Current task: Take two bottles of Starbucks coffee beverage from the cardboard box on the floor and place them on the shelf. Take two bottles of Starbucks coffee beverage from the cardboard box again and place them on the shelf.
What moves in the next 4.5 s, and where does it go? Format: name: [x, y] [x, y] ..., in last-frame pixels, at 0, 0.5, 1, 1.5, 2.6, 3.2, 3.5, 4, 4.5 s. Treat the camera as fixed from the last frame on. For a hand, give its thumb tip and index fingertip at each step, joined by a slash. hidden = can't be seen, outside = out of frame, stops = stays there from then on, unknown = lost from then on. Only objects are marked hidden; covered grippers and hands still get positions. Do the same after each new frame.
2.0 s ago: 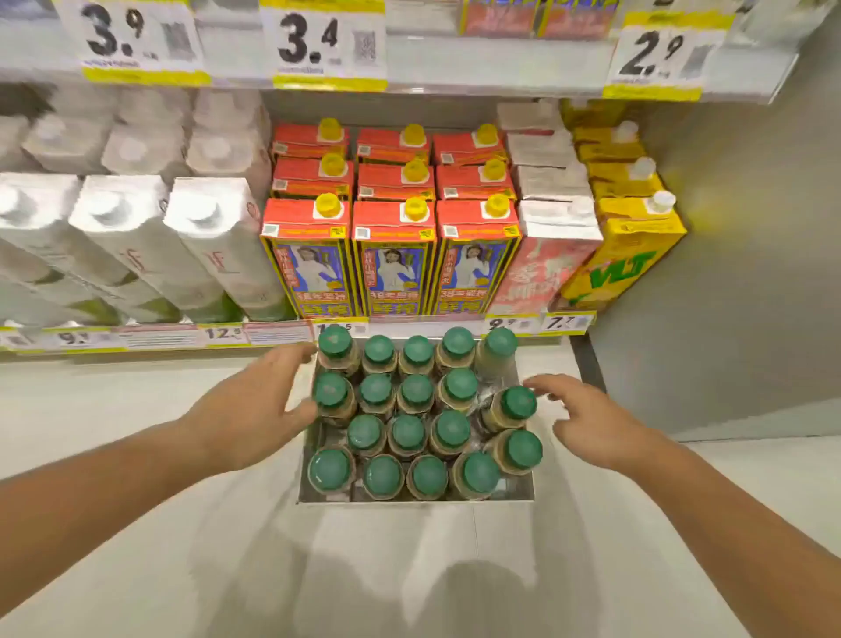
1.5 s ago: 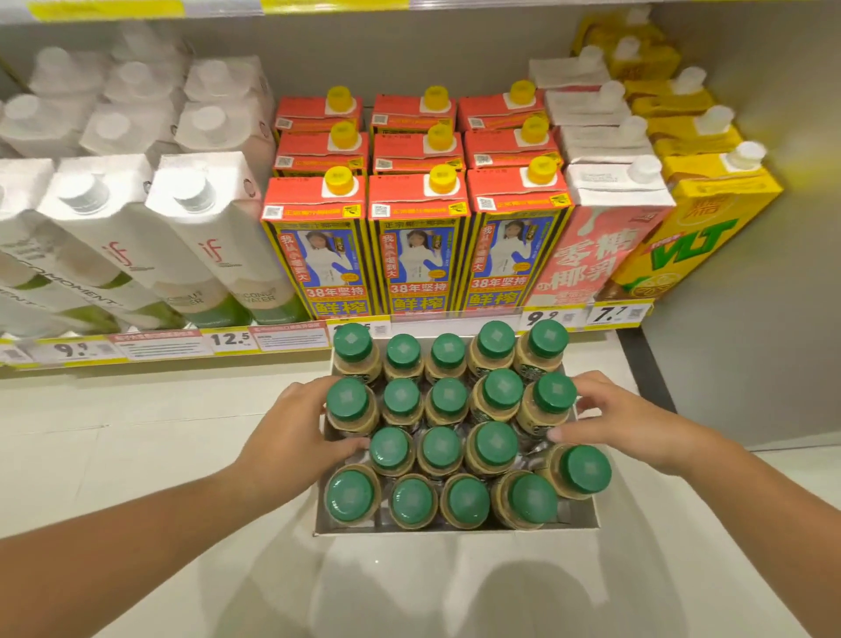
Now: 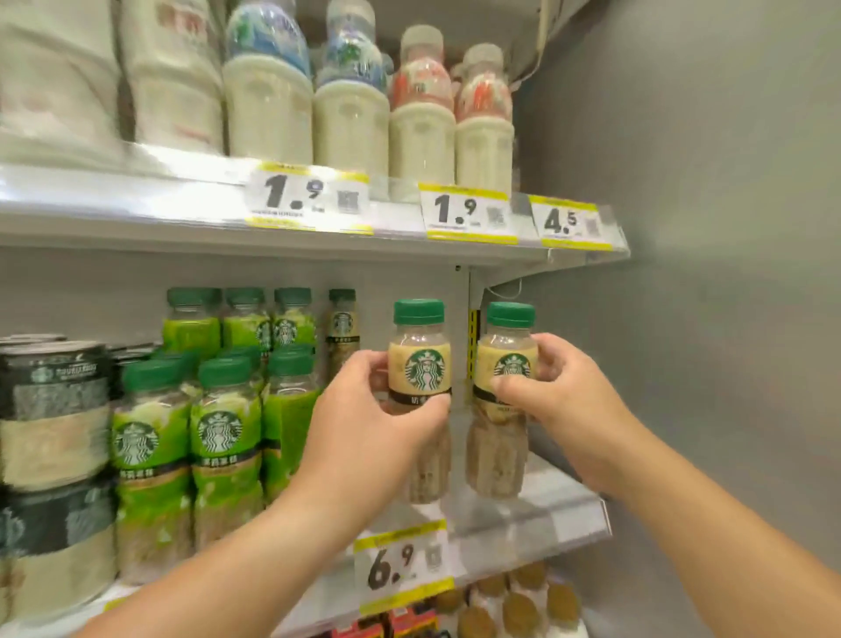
Starbucks coffee bottle with green cap: [419, 399] [403, 347] [396, 348] [373, 344] stops
Starbucks coffee bottle with green cap: [503, 399] [450, 348] [434, 346] [410, 344] [405, 339] stops
left hand: [452, 393]/[419, 362] [424, 340]/[416, 331] [410, 378]/[397, 368] [381, 376]/[373, 368] [395, 377]/[382, 357] [433, 454]/[406, 381] [453, 534]/[424, 431] outside outside
right hand: [486, 387]/[494, 358] [444, 338]/[446, 322] [434, 376]/[439, 367] [407, 378]/[415, 364] [402, 371]/[420, 364] [460, 419]/[469, 373] [500, 523]/[510, 442] outside outside

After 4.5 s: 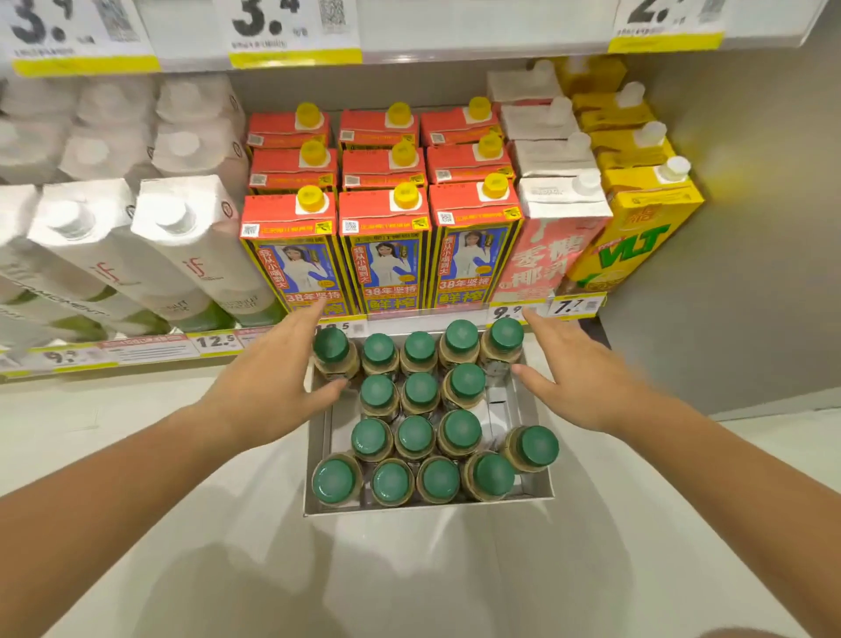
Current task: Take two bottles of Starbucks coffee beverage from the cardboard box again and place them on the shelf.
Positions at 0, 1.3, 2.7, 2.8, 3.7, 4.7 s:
right hand: [512, 363]/[525, 303] outside unknown

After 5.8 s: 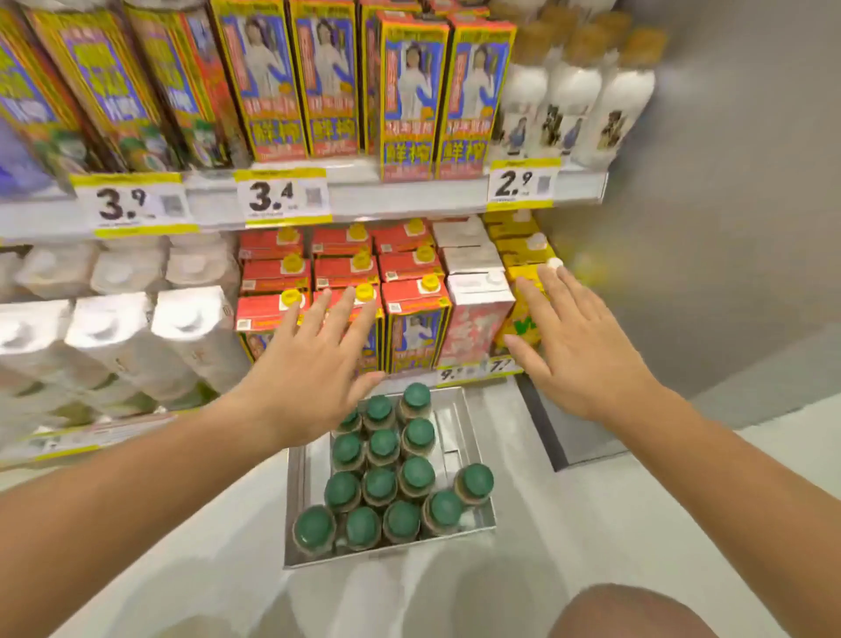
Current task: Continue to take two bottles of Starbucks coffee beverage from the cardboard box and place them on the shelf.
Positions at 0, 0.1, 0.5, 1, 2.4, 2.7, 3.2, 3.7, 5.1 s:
Starbucks coffee bottle with green cap: [315, 530] [315, 530] [315, 530] [315, 530] hidden outside outside outside outside
Starbucks coffee bottle with green cap: [473, 485] [473, 485] [473, 485] [468, 487] hidden outside outside outside outside
left hand: [383, 371]/[361, 310] [371, 398]/[348, 345] [310, 448]/[315, 417] [308, 576]/[317, 507] unknown
right hand: [509, 337]/[524, 287] [489, 374]/[500, 328] [454, 419]/[440, 388] [481, 520]/[457, 468] unknown

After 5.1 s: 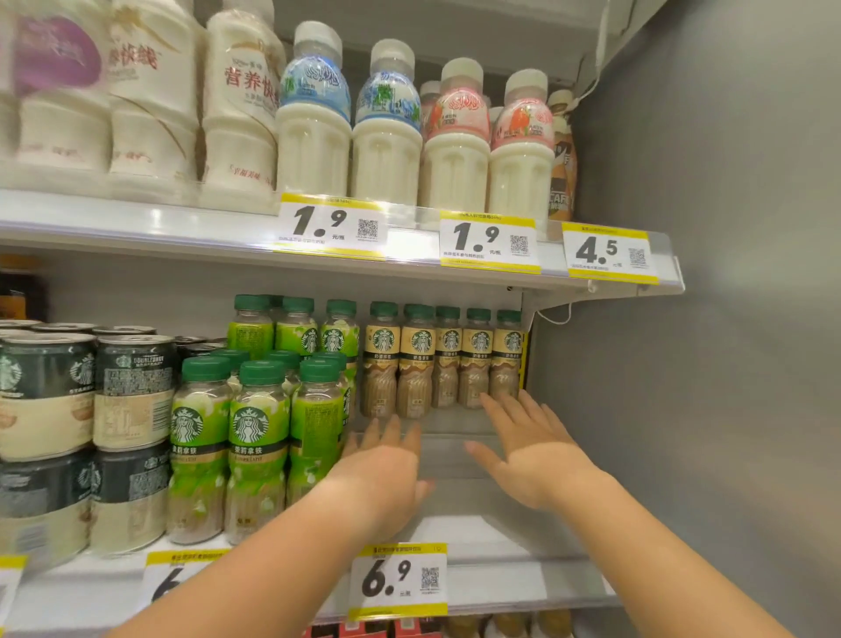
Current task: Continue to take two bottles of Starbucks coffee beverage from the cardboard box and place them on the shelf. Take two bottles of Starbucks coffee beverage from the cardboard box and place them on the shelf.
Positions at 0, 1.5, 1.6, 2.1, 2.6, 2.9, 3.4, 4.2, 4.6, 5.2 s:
Starbucks coffee bottle with green cap: hidden outside outside outside outside outside [444, 399] [461, 370] [453, 364] [452, 362]
Starbucks coffee bottle with green cap: hidden outside outside outside outside outside [531, 397] [510, 372] [493, 369] [485, 366]
left hand: [423, 476]/[410, 418] outside outside outside outside outside [461, 369]/[452, 369] [477, 380]/[436, 356] [468, 397]/[444, 393] [468, 400]/[446, 400]

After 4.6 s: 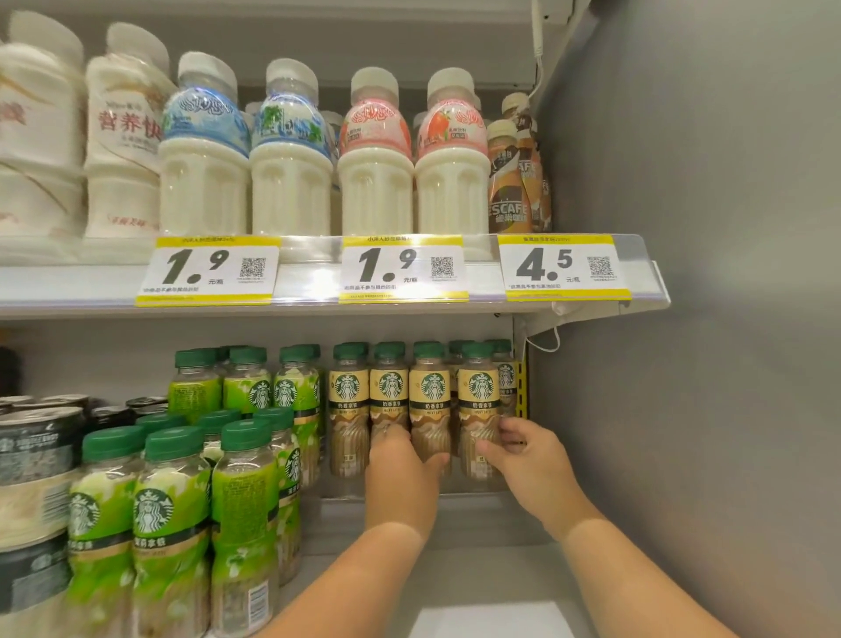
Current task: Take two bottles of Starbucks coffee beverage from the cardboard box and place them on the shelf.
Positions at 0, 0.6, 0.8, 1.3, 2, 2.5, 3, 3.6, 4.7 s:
Starbucks coffee bottle with green cap: hidden hidden hidden hidden hidden hidden hidden outside [332, 498]
left hand: [445, 448]/[417, 445] [447, 451]/[421, 453] [432, 474]/[417, 449] outside/[410, 519] unknown
right hand: [477, 445]/[492, 418] [470, 436]/[481, 420] [460, 447]/[479, 418] [462, 582]/[493, 490] outside unknown

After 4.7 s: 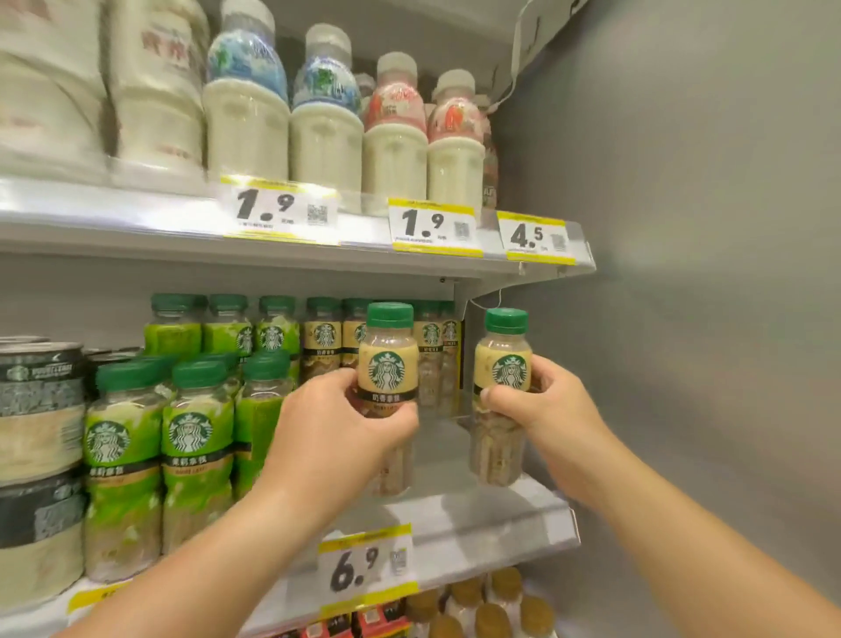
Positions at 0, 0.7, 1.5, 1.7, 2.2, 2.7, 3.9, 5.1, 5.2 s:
Starbucks coffee bottle with green cap: [388, 397] [352, 417] [331, 414] [330, 414] [331, 412] [321, 417] hidden hidden hidden
Starbucks coffee bottle with green cap: [501, 396] [428, 423] [372, 418] [372, 418] [372, 417] [365, 417] hidden hidden hidden
left hand: [416, 407]/[402, 401] [370, 452]/[318, 423] [336, 459]/[339, 466] [326, 459]/[319, 443] [323, 471]/[325, 459] [364, 534]/[332, 500] unknown
right hand: [484, 401]/[482, 379] [415, 454]/[426, 415] [359, 468]/[384, 438] [357, 469]/[384, 442] [359, 470]/[383, 438] [423, 498]/[429, 435] outside outside outside

